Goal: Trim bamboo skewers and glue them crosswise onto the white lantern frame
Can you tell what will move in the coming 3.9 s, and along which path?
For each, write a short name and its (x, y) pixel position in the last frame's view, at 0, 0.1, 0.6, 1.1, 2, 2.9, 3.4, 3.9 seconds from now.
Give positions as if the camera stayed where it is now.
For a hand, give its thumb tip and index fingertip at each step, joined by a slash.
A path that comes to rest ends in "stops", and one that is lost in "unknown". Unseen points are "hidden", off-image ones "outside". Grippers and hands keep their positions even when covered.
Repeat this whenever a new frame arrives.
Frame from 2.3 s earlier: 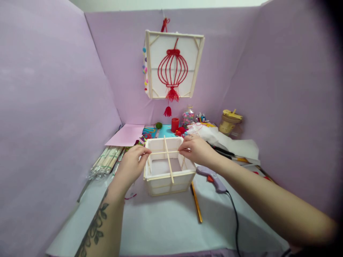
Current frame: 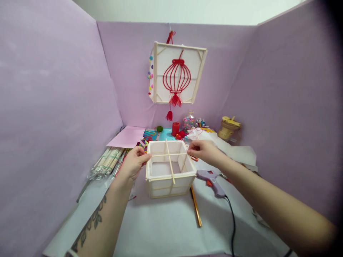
bamboo skewer: (163, 154) (163, 155) (163, 154) (163, 155) (175, 151) (195, 223) (203, 226) (201, 226)
yellow utility knife: (196, 206) (196, 206) (196, 206) (196, 206) (198, 212) (246, 254) outside (227, 251)
left hand: (154, 155)/(144, 154) (154, 155)/(143, 155) (152, 158)/(148, 151) (151, 157)/(147, 150) (173, 178)/(177, 171) (208, 239)/(196, 225) (212, 250)/(198, 239) (210, 249)/(195, 236)
right hand: (188, 152)/(192, 155) (188, 152)/(191, 154) (189, 152)/(179, 152) (189, 152)/(176, 155) (197, 207)/(200, 200) (239, 251)/(227, 220) outside/(222, 247) (227, 252)/(214, 232)

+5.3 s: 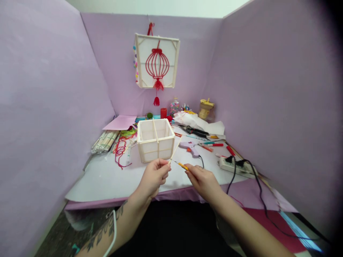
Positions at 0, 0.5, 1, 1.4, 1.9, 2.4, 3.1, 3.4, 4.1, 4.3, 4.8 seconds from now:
right hand: (188, 172)/(182, 167) (188, 172)/(184, 165) (185, 174)/(181, 176) (183, 174)/(181, 180) (184, 173)/(181, 175) (185, 172)/(181, 172) (182, 173)/(179, 175) (184, 171)/(179, 167) (184, 171)/(179, 168) (181, 172)/(178, 175) (179, 175)/(177, 177)

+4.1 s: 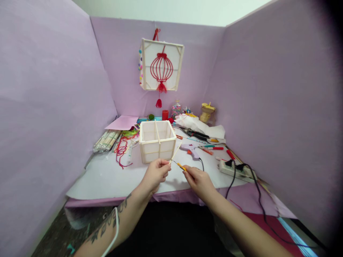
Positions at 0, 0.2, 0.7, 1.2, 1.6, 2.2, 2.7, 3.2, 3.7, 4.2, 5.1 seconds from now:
right hand: (184, 172)/(179, 170) (182, 174)/(178, 177) (180, 176)/(178, 178) (180, 174)/(177, 177) (183, 171)/(179, 170) (179, 174)/(176, 178) (181, 172)/(178, 172) (180, 172)/(178, 173) (179, 173)/(176, 177) (183, 171)/(179, 168) (179, 171)/(175, 176)

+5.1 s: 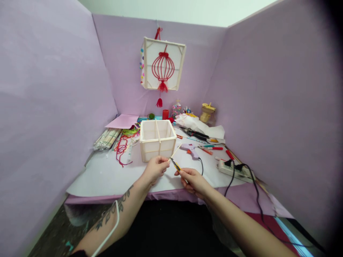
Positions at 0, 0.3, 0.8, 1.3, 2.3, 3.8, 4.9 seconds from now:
yellow utility knife: (181, 171) (181, 168) (180, 168) (182, 165) (181, 170) (181, 167) (183, 163)
right hand: (178, 170)/(174, 175) (180, 168)/(176, 169) (180, 168)/(175, 171) (183, 167)/(180, 163) (181, 167)/(176, 172) (181, 166)/(176, 171) (184, 164)/(183, 159)

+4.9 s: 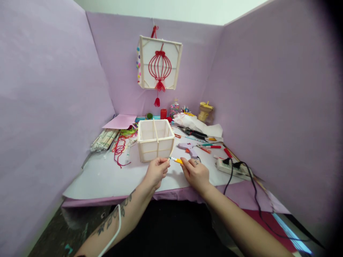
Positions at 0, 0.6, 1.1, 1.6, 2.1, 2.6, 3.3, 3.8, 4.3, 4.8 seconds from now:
bamboo skewer: (169, 157) (169, 157) (169, 156) (170, 156) (172, 153) (172, 154) (173, 154) (158, 147) (112, 150) (115, 153)
yellow utility knife: (182, 163) (180, 166) (181, 163) (182, 161) (182, 165) (184, 160) (183, 164) (203, 150) (150, 123) (153, 122)
left hand: (173, 162)/(167, 162) (172, 161)/(166, 161) (173, 161)/(167, 161) (173, 161)/(168, 160) (175, 159)/(169, 159) (176, 158)/(170, 158) (176, 159)/(171, 159) (161, 152)/(155, 150) (122, 155)/(114, 154) (121, 156)/(116, 154)
right hand: (183, 163)/(181, 158) (179, 165)/(175, 169) (182, 164)/(180, 160) (184, 164)/(182, 159) (182, 163)/(176, 167) (186, 162)/(182, 158) (183, 163)/(176, 167) (197, 152)/(196, 144) (151, 130)/(153, 127) (157, 127)/(153, 121)

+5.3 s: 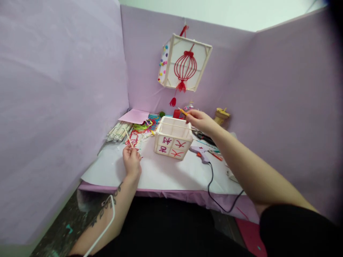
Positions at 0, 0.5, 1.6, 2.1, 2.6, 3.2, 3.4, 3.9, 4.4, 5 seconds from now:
bamboo skewer: (131, 143) (191, 162) (196, 165) (193, 164) stops
yellow utility knife: (186, 114) (200, 172) (203, 177) (201, 175) (201, 173) (199, 175) (199, 175) (197, 173) (197, 177) (199, 179)
left hand: (137, 147)/(132, 146) (195, 168)/(190, 167) (198, 170)/(191, 172) (197, 171)/(189, 172) (196, 169)/(188, 170) stops
right hand: (185, 117)/(184, 121) (203, 175)/(197, 175) (206, 179)/(198, 180) (204, 178)/(199, 178) (204, 175)/(202, 172) (200, 175)/(196, 184) (200, 174)/(195, 181) (199, 175)/(197, 172) (198, 178)/(193, 183) (200, 179)/(193, 184)

